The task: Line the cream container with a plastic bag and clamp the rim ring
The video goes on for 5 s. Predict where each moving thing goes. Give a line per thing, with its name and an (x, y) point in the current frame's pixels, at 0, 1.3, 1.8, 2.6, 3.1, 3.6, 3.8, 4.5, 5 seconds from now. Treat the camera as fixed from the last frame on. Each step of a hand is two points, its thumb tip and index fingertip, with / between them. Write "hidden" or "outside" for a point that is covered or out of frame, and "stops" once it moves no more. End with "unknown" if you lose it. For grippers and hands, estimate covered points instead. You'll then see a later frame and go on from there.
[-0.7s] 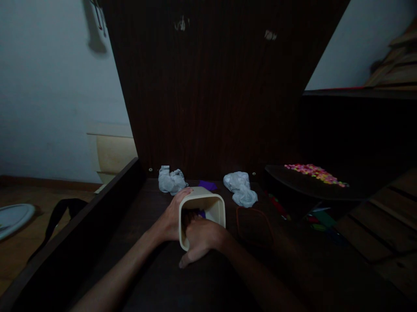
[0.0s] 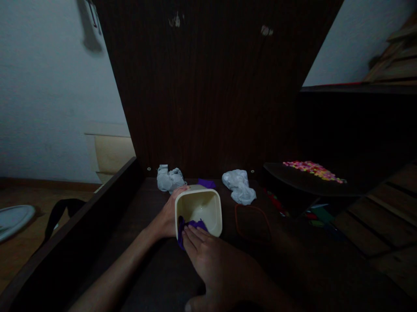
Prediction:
purple cloth: (192, 230) (204, 220) (201, 215) (195, 219) (191, 231) (202, 229) (207, 222) (197, 216) (190, 230)
left hand: (192, 226)/(188, 193) (198, 234)/(195, 194) (198, 237)/(193, 197) (196, 235)/(191, 197) (194, 231)/(189, 194) (194, 233)/(189, 192) (193, 231)/(190, 191) (193, 239)/(187, 196) (191, 233)/(185, 195)
right hand: (187, 251)/(180, 232) (194, 285)/(197, 229) (189, 273)/(190, 224) (171, 268)/(169, 221) (165, 283)/(175, 228) (192, 258)/(192, 232) (206, 236)/(199, 226) (181, 268)/(181, 222) (177, 301)/(173, 233)

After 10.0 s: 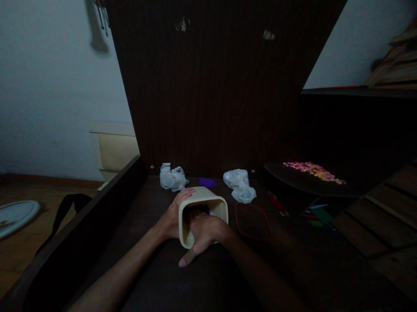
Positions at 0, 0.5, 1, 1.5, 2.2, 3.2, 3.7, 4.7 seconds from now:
purple cloth: (201, 212) (196, 223) (207, 231) (203, 229) (197, 225) (197, 224) (196, 224) (201, 213)
right hand: (180, 271)/(185, 219) (177, 291)/(178, 224) (193, 299)/(196, 236) (184, 267)/(191, 233) (174, 294)/(178, 226) (186, 269)/(190, 233) (177, 285)/(177, 228) (191, 265)/(187, 221)

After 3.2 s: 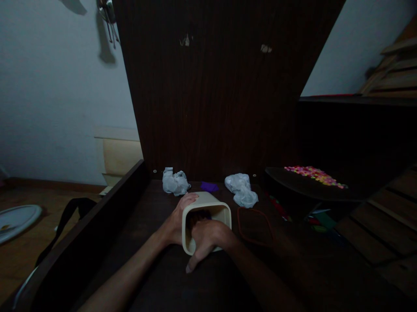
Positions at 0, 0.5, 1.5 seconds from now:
purple cloth: (200, 228) (199, 228) (203, 217)
right hand: (190, 274)/(193, 237) (181, 290)/(180, 232) (194, 270)/(190, 225)

